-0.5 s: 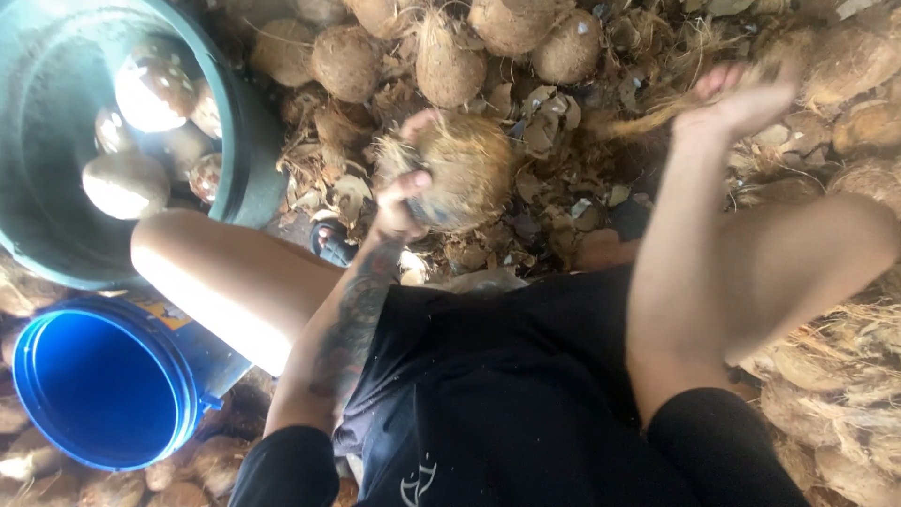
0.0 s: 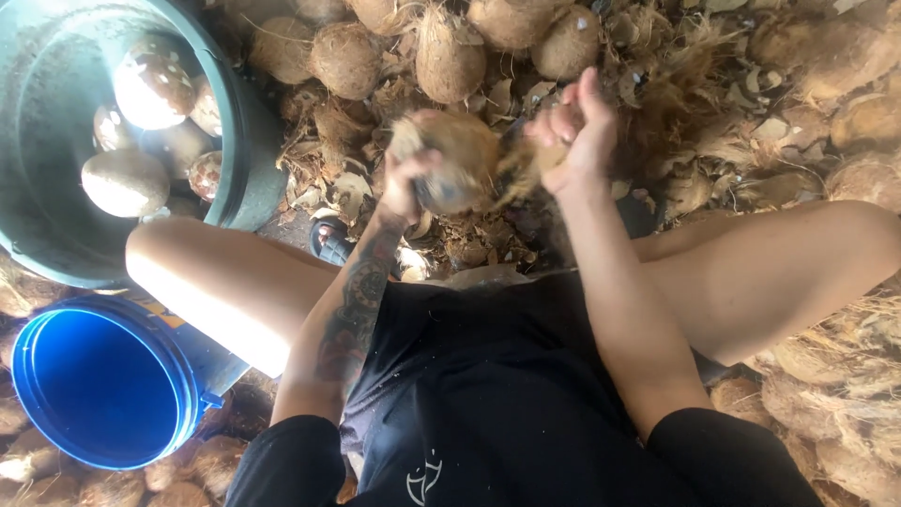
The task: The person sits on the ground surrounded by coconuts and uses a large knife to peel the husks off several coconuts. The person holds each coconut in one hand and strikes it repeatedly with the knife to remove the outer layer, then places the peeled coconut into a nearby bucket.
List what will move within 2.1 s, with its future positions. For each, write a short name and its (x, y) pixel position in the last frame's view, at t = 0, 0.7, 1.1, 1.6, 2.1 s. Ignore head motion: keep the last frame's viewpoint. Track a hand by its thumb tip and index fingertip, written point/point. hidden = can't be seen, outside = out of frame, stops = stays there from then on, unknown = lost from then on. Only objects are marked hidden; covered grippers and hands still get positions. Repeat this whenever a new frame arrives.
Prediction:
brown fibrous coconut: (448, 161) (460, 149) (475, 155) (427, 125) (419, 134)
tuft of coconut husk fibre: (532, 166) (532, 153) (523, 131) (525, 149) (496, 158)
left hand: (434, 175)/(456, 158) (468, 163)/(444, 102) (482, 170)/(468, 114) (427, 110)/(391, 104) (441, 151)/(411, 97)
right hand: (581, 74)/(564, 117) (524, 71)/(509, 83) (554, 63)/(551, 108) (524, 71)/(528, 122) (473, 98)/(478, 101)

